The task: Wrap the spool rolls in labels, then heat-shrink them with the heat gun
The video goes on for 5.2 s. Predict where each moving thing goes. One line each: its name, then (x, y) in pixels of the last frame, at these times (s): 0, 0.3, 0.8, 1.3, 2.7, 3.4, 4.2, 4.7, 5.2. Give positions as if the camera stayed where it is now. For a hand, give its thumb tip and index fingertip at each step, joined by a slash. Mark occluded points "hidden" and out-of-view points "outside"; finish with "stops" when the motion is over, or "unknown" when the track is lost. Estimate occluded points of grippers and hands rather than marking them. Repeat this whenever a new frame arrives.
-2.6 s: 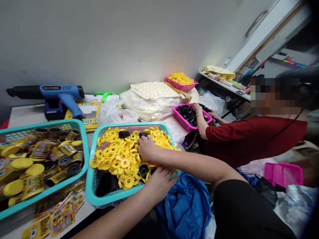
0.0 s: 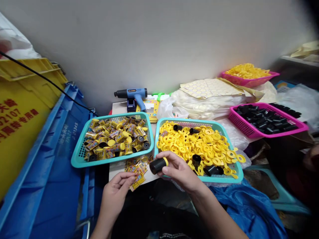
black spool with yellow cap: (159, 165) (154, 171) (163, 171) (163, 171) (145, 185) (145, 183) (133, 173) hidden hidden
yellow printed label sleeve: (137, 180) (143, 182) (146, 178) (142, 175) (141, 186) (143, 184) (130, 174) hidden hidden
left hand: (135, 176)/(132, 178) (141, 179)/(138, 177) (144, 176)/(142, 172) (140, 173)/(140, 171) (152, 189)/(148, 178) (150, 188)/(148, 178) (136, 172)/(131, 163) (155, 152)/(159, 146) (192, 154)/(187, 146)
right hand: (162, 170)/(156, 158) (158, 170)/(155, 166) (162, 164)/(157, 171) (164, 160)/(159, 168) (154, 178)/(143, 174) (153, 183)/(146, 174) (156, 176)/(147, 178) (205, 134)/(198, 134) (200, 147)/(194, 146)

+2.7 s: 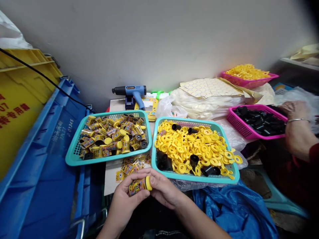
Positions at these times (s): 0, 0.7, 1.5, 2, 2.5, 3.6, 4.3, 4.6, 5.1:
black spool with yellow cap: (142, 185) (141, 184) (129, 173) hidden hidden hidden hidden hidden hidden
yellow printed label sleeve: (138, 187) (139, 184) (126, 174) hidden hidden hidden hidden hidden hidden
bunch of yellow printed label sleeves: hidden hidden hidden hidden hidden hidden hidden (193, 135) (199, 132)
left hand: (148, 189)/(144, 178) (146, 188)/(144, 178) (132, 172)/(127, 162) (152, 152)/(156, 145) (190, 154)/(185, 146) (185, 150)/(183, 144) (182, 153)/(182, 147) (180, 155)/(182, 147) (175, 154)/(184, 146)
right hand: (151, 179)/(140, 174) (150, 183)/(142, 174) (153, 176)/(143, 179) (204, 135)/(196, 134) (198, 147)/(192, 146) (189, 143)/(189, 142) (189, 143)/(188, 142) (192, 135)/(193, 134) (200, 131)/(198, 129)

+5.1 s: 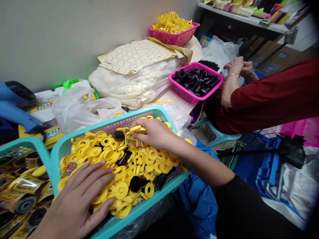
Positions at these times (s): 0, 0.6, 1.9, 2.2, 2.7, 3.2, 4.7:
bunch of yellow printed label sleeves: (133, 136) (138, 146) (146, 137) stops
left hand: (107, 195)/(114, 176) (127, 174)/(131, 164) (128, 179)/(135, 173) (118, 169)/(122, 162) (125, 166)/(137, 156) (131, 172)/(128, 172) (140, 189)/(148, 180)
right hand: (132, 135)/(131, 131) (141, 143)/(136, 137) (150, 132)/(146, 128) (151, 130)/(147, 124) stops

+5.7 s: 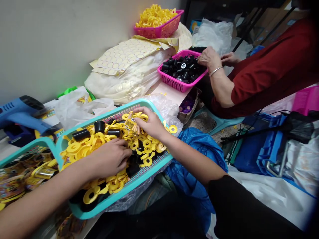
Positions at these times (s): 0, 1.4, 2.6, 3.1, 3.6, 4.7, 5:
bunch of yellow printed label sleeves: (132, 123) (148, 107) (147, 106) (146, 105) (146, 105) (121, 162) (118, 162)
black spool with yellow cap: hidden hidden hidden hidden hidden (44, 202) outside
left hand: (127, 157)/(127, 160) (144, 138)/(143, 128) (141, 146)/(142, 137) (140, 131)/(134, 136) (138, 130)/(129, 124) (39, 211)/(50, 183) outside/(97, 222)
right hand: (135, 118)/(133, 113) (151, 101)/(154, 99) (150, 101)/(154, 99) (150, 100)/(154, 98) (150, 99)/(154, 97) (126, 150)/(124, 146) (112, 171)/(115, 157)

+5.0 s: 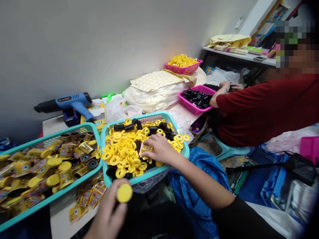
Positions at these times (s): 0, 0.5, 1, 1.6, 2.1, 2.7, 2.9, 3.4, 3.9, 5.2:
black spool with yellow cap: (124, 195) (160, 211) (137, 213) (129, 231) (93, 229) outside outside (91, 237) (105, 226) outside
yellow printed label sleeve: hidden hidden hidden hidden (134, 161) (102, 205) (96, 216) (91, 209) (84, 226) outside
left hand: (128, 196)/(129, 186) (164, 220)/(166, 210) (144, 214)/(144, 211) (125, 238)/(135, 218) (113, 215)/(106, 217) outside/(83, 236) outside/(93, 231) (100, 232)/(95, 206) (80, 236)/(84, 216) outside/(90, 230)
right hand: (142, 154)/(144, 146) (145, 149)/(146, 145) (173, 200)/(166, 195) (145, 148)/(146, 146) (139, 159)/(134, 164) (96, 211)/(103, 210) (101, 216)/(110, 217) (94, 235)/(74, 231) (85, 233)/(96, 235) (85, 238)/(76, 230)

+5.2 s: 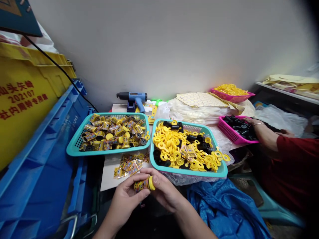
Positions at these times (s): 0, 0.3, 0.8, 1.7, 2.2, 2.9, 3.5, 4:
black spool with yellow cap: (145, 185) (143, 187) (141, 179) hidden hidden hidden hidden hidden
yellow printed label sleeve: (141, 185) (141, 187) (138, 179) hidden hidden hidden hidden hidden
yellow printed label sleeve: hidden hidden hidden (191, 151) (186, 164) (169, 173) (172, 179) (175, 181)
left hand: (150, 189)/(148, 178) (150, 191)/(148, 180) (135, 177)/(138, 170) (132, 148)/(130, 138) (188, 162)/(177, 151) (172, 174)/(167, 168) (172, 177)/(169, 174) (175, 181)/(172, 178)
right hand: (154, 178)/(141, 173) (150, 182)/(142, 175) (158, 176)/(144, 171) (194, 148)/(192, 152) (197, 165)/(189, 156) (204, 152)/(206, 150) (206, 147)/(204, 142) (200, 137)/(199, 131)

